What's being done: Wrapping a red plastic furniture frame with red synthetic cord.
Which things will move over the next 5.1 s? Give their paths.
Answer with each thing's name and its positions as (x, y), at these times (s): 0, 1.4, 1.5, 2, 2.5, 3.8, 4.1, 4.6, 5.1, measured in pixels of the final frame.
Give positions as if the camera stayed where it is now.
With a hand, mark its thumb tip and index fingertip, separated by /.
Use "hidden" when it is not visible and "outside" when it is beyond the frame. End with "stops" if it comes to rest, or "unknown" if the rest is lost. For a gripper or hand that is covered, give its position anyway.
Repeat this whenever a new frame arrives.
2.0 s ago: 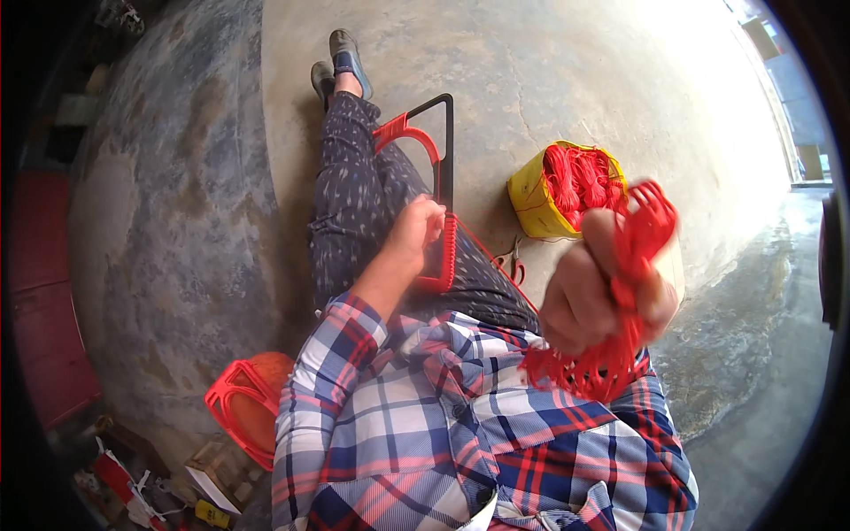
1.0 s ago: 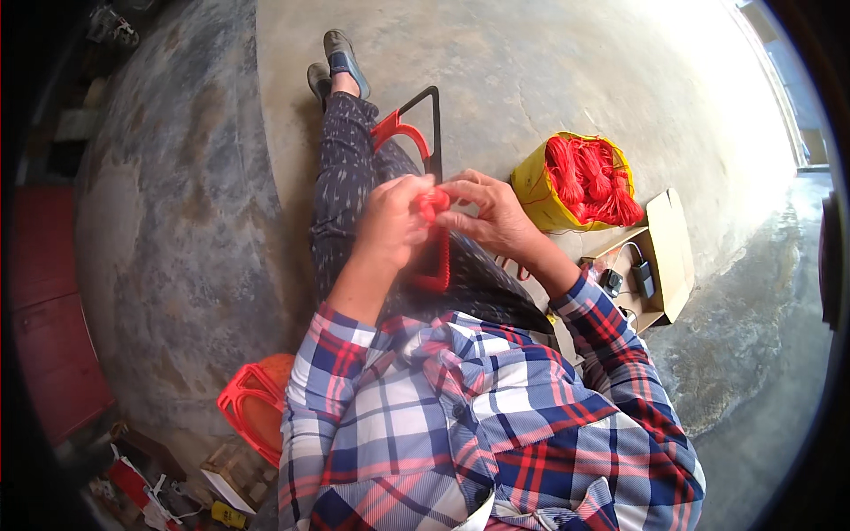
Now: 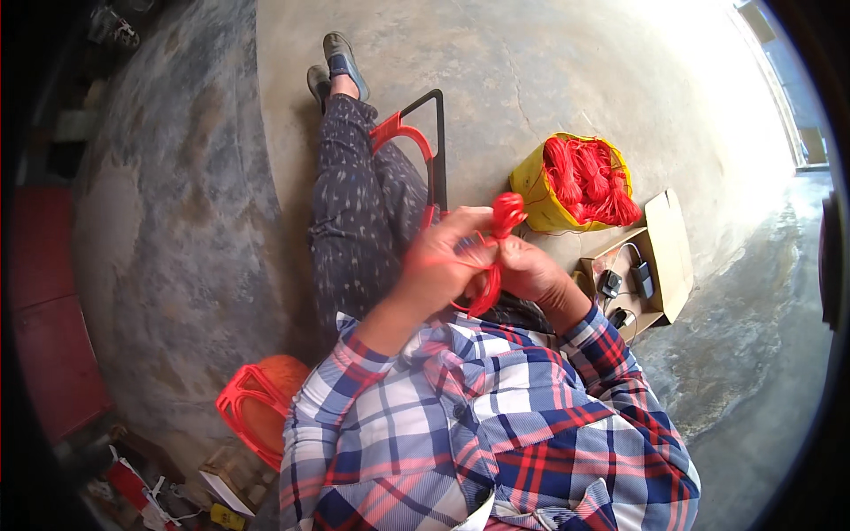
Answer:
bundle of red cord: (497, 250) (652, 195) (631, 182) (525, 199) (539, 196) (449, 193) (656, 165) (524, 173) (545, 209)
left hand: (486, 242)/(493, 219) (436, 215)/(431, 199) (437, 219)/(431, 202) (439, 219)/(441, 202) (437, 218)/(441, 203) (435, 164)/(442, 182) (437, 188)/(436, 196) (432, 193)/(437, 192) (437, 202)/(440, 207)
right hand: (501, 239)/(472, 251) (682, 147)/(662, 146) (648, 141)/(630, 139) (503, 185)/(511, 185) (527, 169)/(530, 170) (467, 207)/(464, 186) (666, 141)/(654, 138) (508, 159)/(511, 167) (529, 199)/(527, 209)

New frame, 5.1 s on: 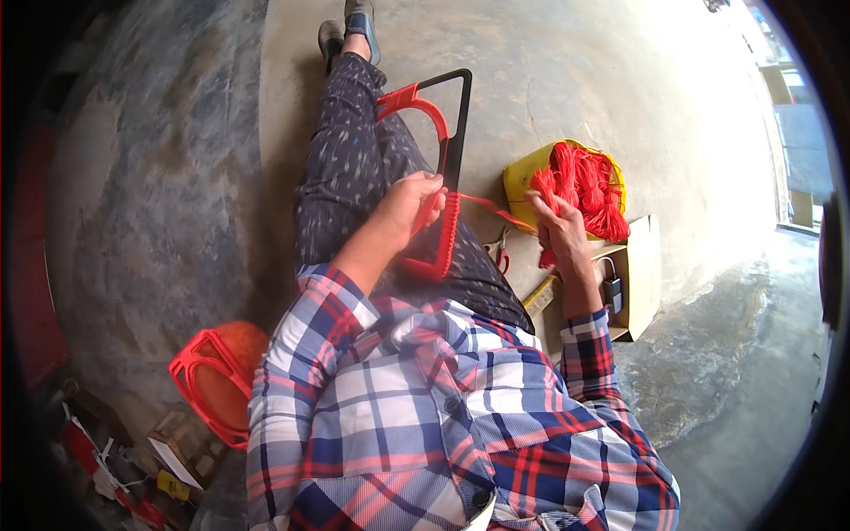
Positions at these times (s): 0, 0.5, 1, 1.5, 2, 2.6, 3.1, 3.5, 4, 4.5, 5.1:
bundle of red cord: (546, 210) (454, 198) (497, 217) (407, 222) (574, 196) (500, 207) (581, 243) (468, 218) (450, 182) (670, 213) (506, 247)
left hand: (439, 181)/(441, 187) (443, 188)/(446, 194) (482, 204)/(485, 189) (413, 214)/(419, 206) (438, 191)/(439, 177) (452, 199)/(457, 187) (445, 197)/(445, 182) (422, 184)/(411, 195) (445, 148)/(445, 153) (437, 177)/(438, 174) (496, 237)/(503, 220)
right hand: (533, 197)/(527, 206) (443, 215)/(439, 224) (500, 196)/(477, 223) (456, 212)/(449, 206) (607, 177)/(589, 174) (486, 187)/(486, 186) (584, 240)/(581, 222) (483, 215)/(474, 205) (460, 196)/(462, 171) (678, 191)/(668, 200) (516, 244)/(471, 273)

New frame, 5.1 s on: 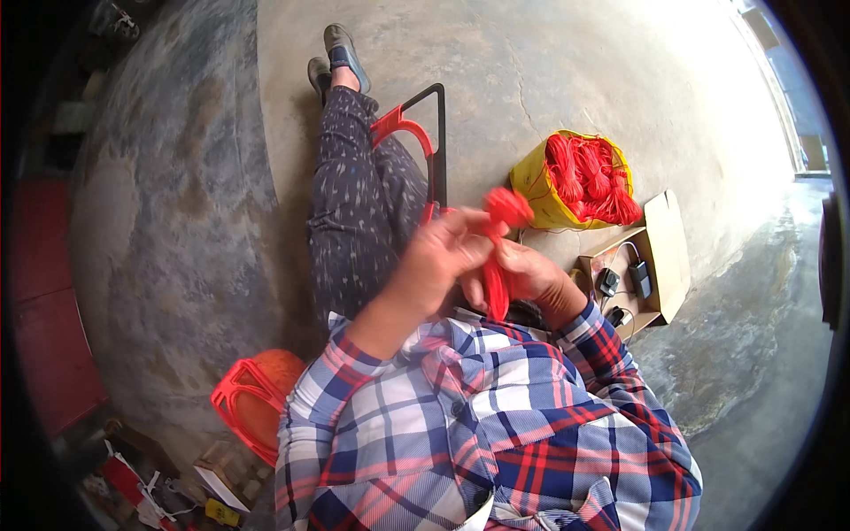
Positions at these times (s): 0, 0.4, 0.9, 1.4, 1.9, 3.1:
bundle of red cord: (498, 248) (415, 240) (529, 146) (698, 302) (530, 220) (485, 215)
left hand: (485, 240)/(491, 222) (419, 231)/(427, 223) (431, 207)/(435, 195) (440, 213)/(449, 205) (413, 190)/(407, 193) (442, 203)/(443, 188)
right hand: (507, 243)/(471, 277) (457, 215)/(449, 208) (554, 123)/(540, 126) (813, 220)/(785, 248) (548, 232)/(540, 204) (477, 195)/(470, 203)

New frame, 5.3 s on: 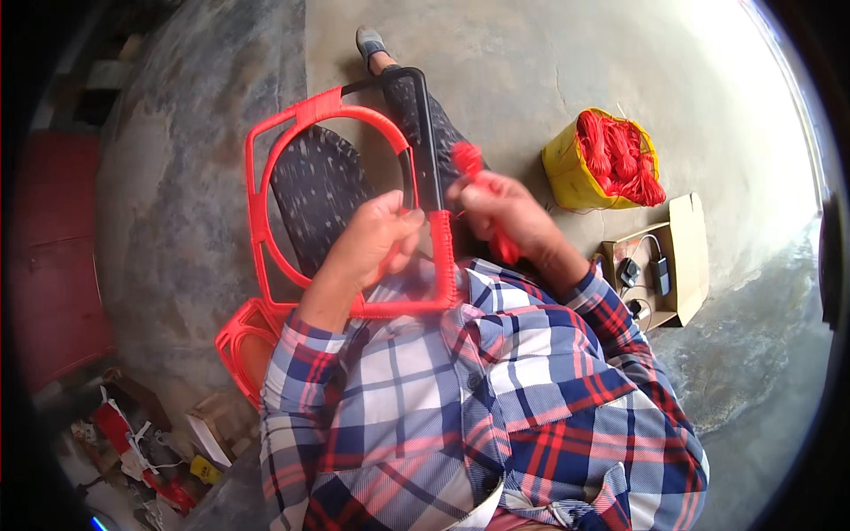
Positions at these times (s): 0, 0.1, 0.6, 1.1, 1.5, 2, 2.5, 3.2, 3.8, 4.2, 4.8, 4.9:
bundle of red cord: (483, 199) (529, 178) (417, 184) (411, 202) (524, 165) (534, 206) (596, 186) (438, 233) (419, 226) (521, 213) (528, 202) (497, 220)
left hand: (424, 210)/(421, 217) (429, 217)/(436, 221) (401, 197)/(421, 195) (426, 231)/(419, 206) (413, 224)/(416, 189) (441, 224)/(437, 228) (413, 208)/(422, 219) (416, 236)/(417, 215) (399, 233)/(392, 239) (391, 218)/(399, 202) (435, 224)/(424, 200) (440, 223)/(433, 208)
right hand: (462, 188)/(451, 197) (530, 143)/(508, 150) (447, 217)/(429, 197) (451, 250)/(437, 249) (544, 146)/(533, 149) (518, 178)/(518, 181) (594, 152)/(599, 161) (461, 247)/(454, 231) (442, 226)/(439, 201) (539, 203)/(547, 192) (522, 190)/(509, 185) (488, 214)/(481, 220)

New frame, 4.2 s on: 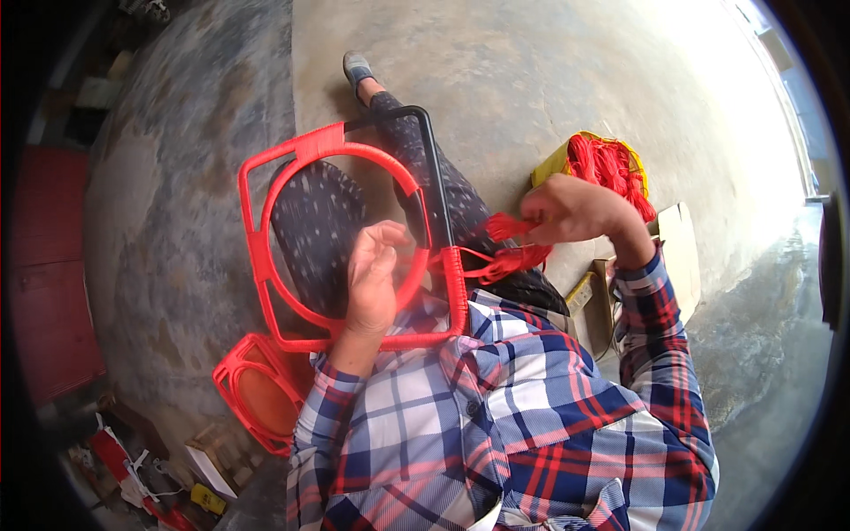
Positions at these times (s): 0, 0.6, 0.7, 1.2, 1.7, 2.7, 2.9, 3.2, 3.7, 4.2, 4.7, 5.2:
bundle of red cord: (515, 242) (521, 230) (492, 248) (558, 246) (414, 226) (594, 261) (652, 195) (486, 229) (684, 196) (446, 253) (408, 238) (630, 191)
left hand: (391, 249)/(398, 232) (432, 253)/(422, 230) (437, 252)/(430, 237) (428, 241)/(425, 243) (385, 225)/(398, 210) (409, 237)/(416, 219) (408, 238)/(416, 220) (421, 244)/(419, 238) (393, 228)/(410, 232) (402, 227)/(416, 222) (387, 226)/(395, 239) (398, 223)/(406, 202)
right hand: (532, 231)/(540, 220) (516, 218)/(503, 213) (483, 243)/(476, 248) (543, 234)/(547, 240) (430, 228)/(418, 206) (652, 209)/(626, 222) (671, 162)/(657, 159) (475, 224)/(469, 211) (686, 156)/(680, 150) (458, 268)/(446, 246) (422, 243)/(416, 221) (613, 157)/(606, 158)

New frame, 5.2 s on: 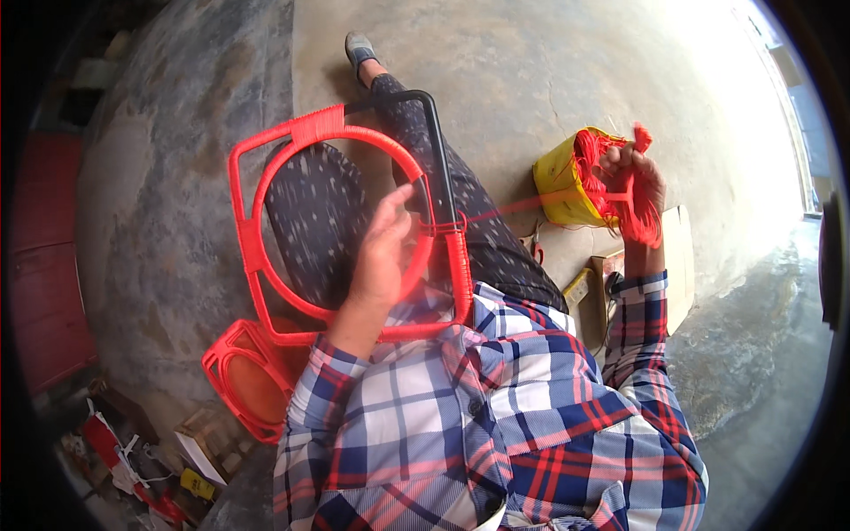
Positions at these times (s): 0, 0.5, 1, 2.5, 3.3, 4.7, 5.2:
black frame partly wrapped in red cord: (347, 222) (350, 220) (348, 227) (347, 224) (344, 229) (361, 213) (370, 219)
bundle of red cord: (637, 190) (508, 225) (510, 245) (404, 181) (638, 230) (469, 228) (416, 240)
left hand: (401, 210)/(409, 189) (410, 227)/(423, 221) (413, 239)/(421, 232) (416, 239)/(418, 208) (413, 224)/(419, 208) (413, 221)/(426, 214) (398, 226)/(400, 230)
right hand: (622, 154)/(615, 155) (486, 213)/(492, 225) (495, 245)/(505, 257) (450, 236)/(449, 206) (653, 199)/(642, 177) (456, 263)/(450, 238) (428, 256)/(428, 195)

